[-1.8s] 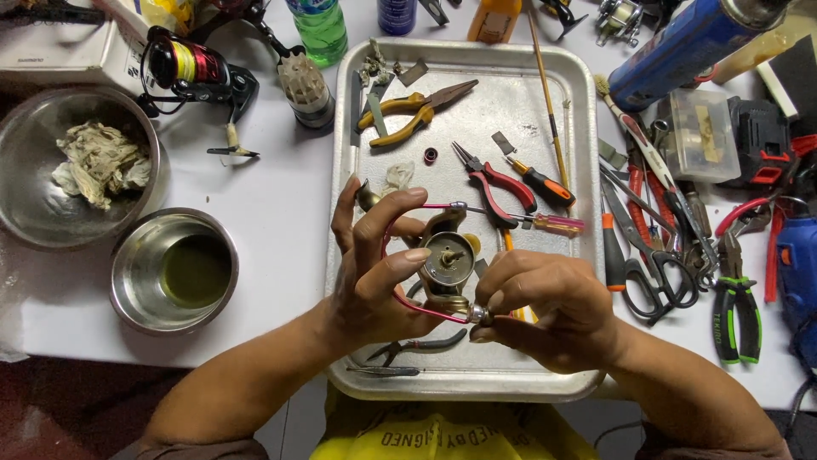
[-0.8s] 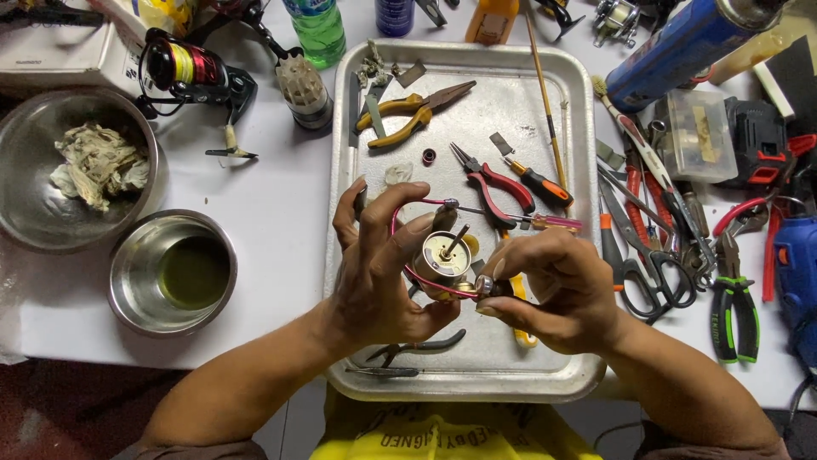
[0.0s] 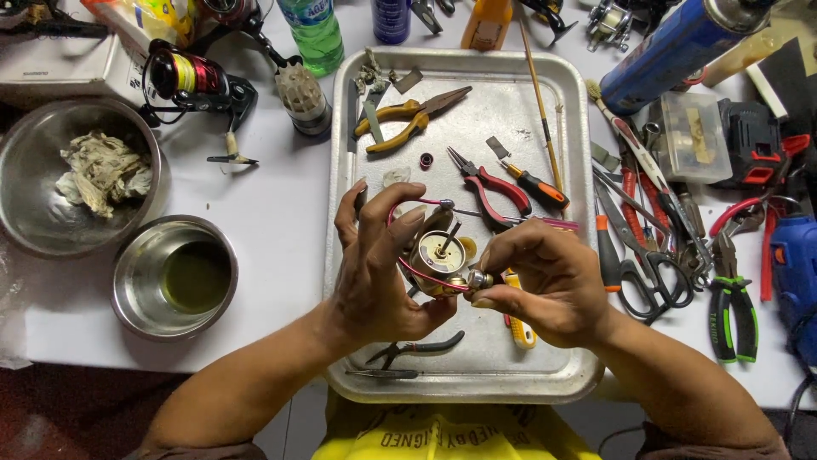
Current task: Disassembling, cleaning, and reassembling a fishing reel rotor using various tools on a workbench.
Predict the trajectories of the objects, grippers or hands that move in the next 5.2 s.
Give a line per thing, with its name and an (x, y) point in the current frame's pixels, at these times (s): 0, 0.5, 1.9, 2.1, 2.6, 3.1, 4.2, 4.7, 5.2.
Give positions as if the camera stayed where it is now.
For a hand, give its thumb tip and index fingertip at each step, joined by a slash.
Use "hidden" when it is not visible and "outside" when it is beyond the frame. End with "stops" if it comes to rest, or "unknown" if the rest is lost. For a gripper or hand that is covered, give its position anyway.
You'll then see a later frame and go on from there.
gold spinning reel with red bail wire: (439, 259) (439, 257) (409, 268) (417, 265) (439, 216) (450, 218) (430, 231) (448, 206) (454, 197)
left hand: (460, 287)/(420, 219) (454, 283)/(419, 210) (401, 301)/(392, 150) (383, 302)/(415, 156) (439, 245)/(430, 163) (398, 195)/(406, 155) (438, 271)/(446, 169) (415, 227)/(443, 200) (438, 236)/(445, 210)
right hand: (482, 302)/(492, 264) (475, 289)/(499, 266) (471, 233)/(462, 179) (480, 232)/(446, 221) (533, 191)/(516, 199) (561, 177)/(544, 187) (532, 202)/(518, 214) (565, 178)/(547, 189) (574, 171)/(552, 182)

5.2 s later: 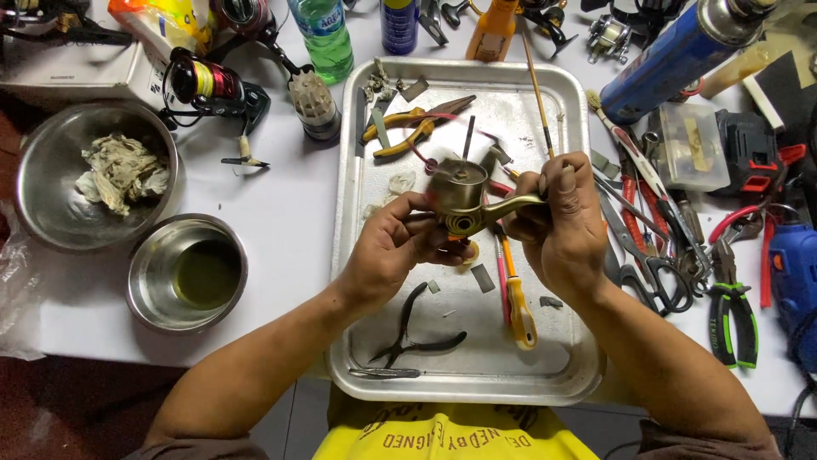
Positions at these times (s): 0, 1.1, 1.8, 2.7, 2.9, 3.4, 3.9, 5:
gold spinning reel with red bail wire: (458, 198) (442, 214) (454, 209) (453, 210) (452, 211) (445, 227) (450, 216) (441, 215)
left hand: (443, 234)/(449, 210) (444, 244)/(440, 167) (420, 235)/(413, 160) (421, 230)/(421, 164) (426, 230)/(435, 177) (417, 209)/(423, 165) (390, 206)/(428, 171) (446, 245)/(431, 166)
right hand: (573, 173)/(552, 184) (538, 190)/(527, 199) (558, 179)/(540, 188) (555, 179)/(539, 188) (553, 179)/(537, 186) (545, 189)/(527, 197) (551, 182)/(534, 189) (537, 196)/(524, 203)

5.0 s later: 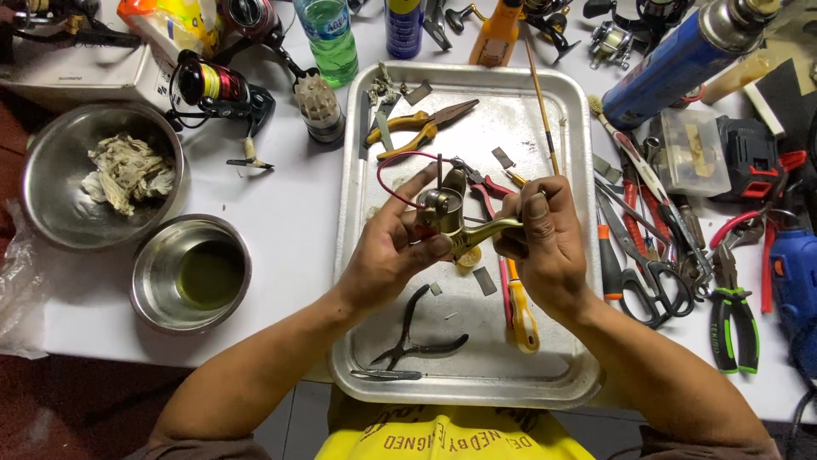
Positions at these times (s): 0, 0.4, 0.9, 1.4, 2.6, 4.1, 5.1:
gold spinning reel with red bail wire: (444, 217) (458, 217) (433, 207) (355, 178) (415, 219) (422, 305) (428, 260)
left hand: (450, 246)/(435, 168) (409, 214)/(423, 161) (418, 235)/(417, 152) (355, 210)/(348, 121) (428, 249)/(432, 184) (407, 333)/(454, 291) (423, 264)/(450, 233)
right hand: (540, 199)/(527, 205) (560, 187)/(545, 193) (522, 210)/(517, 210) (574, 159)/(573, 125) (533, 173)/(536, 162) (525, 174)/(526, 167) (517, 196)/(516, 182)

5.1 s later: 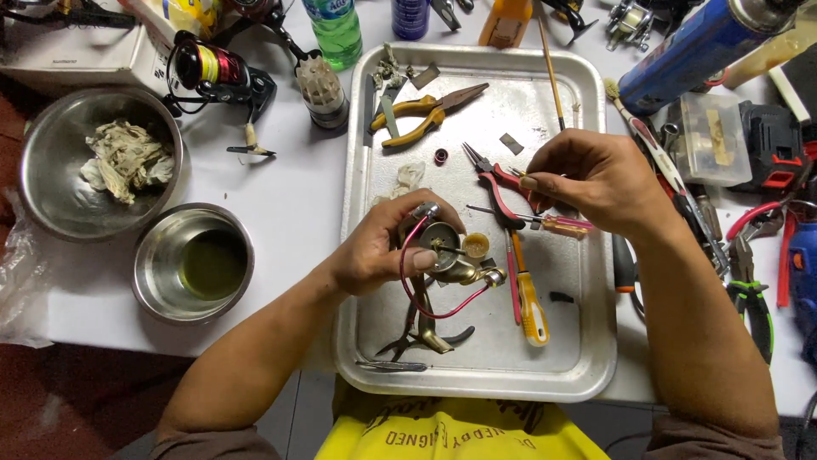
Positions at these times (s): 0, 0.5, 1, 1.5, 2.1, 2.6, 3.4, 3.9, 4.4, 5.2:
gold spinning reel with red bail wire: (437, 253) (440, 262) (441, 300) (437, 318) (410, 304) (408, 272) (388, 306) (400, 300) (398, 305) (401, 309)
yellow-handled screwdriver: (529, 299) (529, 299) (529, 299) (529, 299) (529, 299) (530, 309) (531, 262) (530, 266) (531, 268) (541, 271)
left hand: (431, 258)/(460, 225) (443, 269)/(465, 241) (452, 229)/(480, 279) (459, 252)/(475, 276) (427, 231)/(444, 258) (415, 202)/(423, 228) (426, 240)/(423, 271) (433, 243)/(432, 269) (432, 252)/(433, 277) (440, 257)/(428, 282)
right hand: (529, 186)/(528, 172) (527, 204)/(522, 188) (485, 242)/(483, 231) (473, 259)/(475, 253) (479, 292)/(458, 218) (518, 270)/(544, 284) (526, 281)/(486, 227) (518, 287)/(459, 236) (518, 293)/(459, 242) (521, 289)/(460, 249)

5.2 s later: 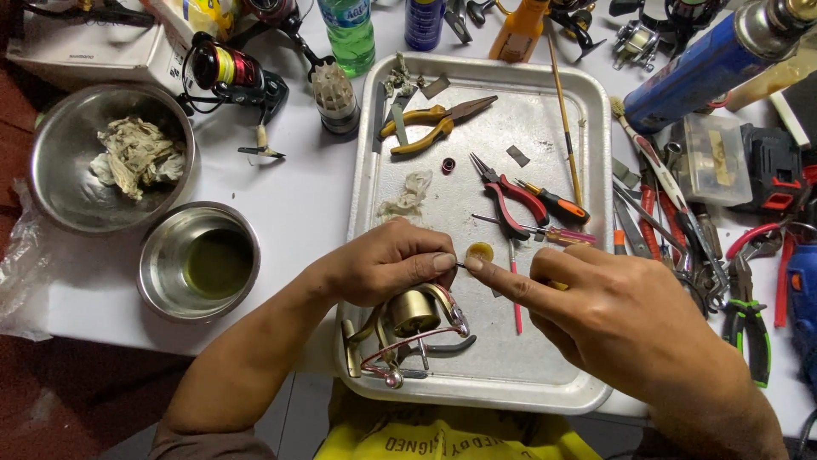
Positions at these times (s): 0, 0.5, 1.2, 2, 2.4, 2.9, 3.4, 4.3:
gold spinning reel with red bail wire: (408, 314) (407, 319) (408, 310) (427, 279) (426, 275) (427, 270) (423, 263) (427, 269)
yellow-handled screwdriver: (549, 282) (547, 291) (542, 285) (529, 297) (526, 291) (510, 289) (506, 280) (506, 290)
left hand: (449, 265)/(435, 289) (450, 272)/(436, 295) (450, 260)/(430, 283) (456, 238)/(454, 258) (453, 238)/(454, 241) (452, 250)/(451, 236) (448, 246)/(444, 227) (444, 280)/(439, 241)
right hand: (527, 299)/(469, 258) (529, 314)/(470, 265) (527, 312)/(465, 256) (513, 321)/(456, 267) (514, 311)/(463, 268) (502, 302)/(517, 295) (501, 288)/(503, 278) (485, 294)/(503, 308)

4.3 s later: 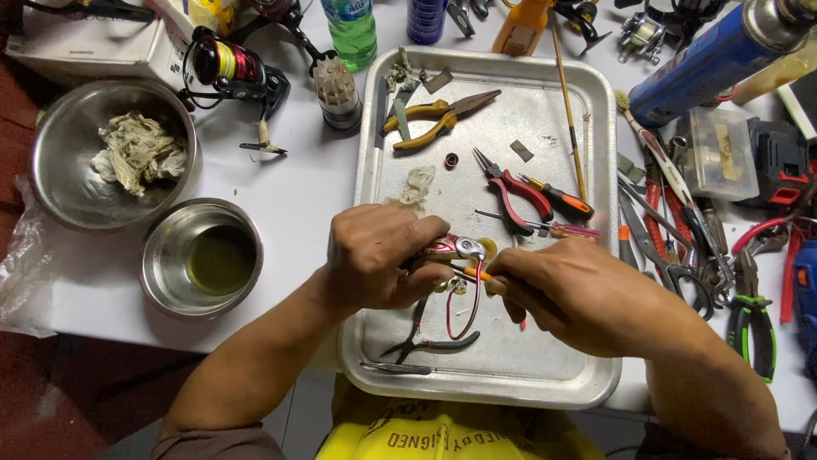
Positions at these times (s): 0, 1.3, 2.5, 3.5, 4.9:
gold spinning reel with red bail wire: (431, 266) (434, 227) (435, 236) (437, 238) (428, 219)
yellow-handled screwdriver: (511, 286) (664, 193) (572, 268) (564, 270) (566, 235)
left hand: (449, 277)/(443, 237) (453, 258)/(447, 199) (448, 256)/(460, 214) (441, 267)/(459, 221) (446, 242)/(449, 196)
right hand: (489, 290)/(507, 305) (642, 202)/(632, 150) (584, 288)/(557, 254) (584, 302)/(586, 235) (612, 249)/(637, 240)

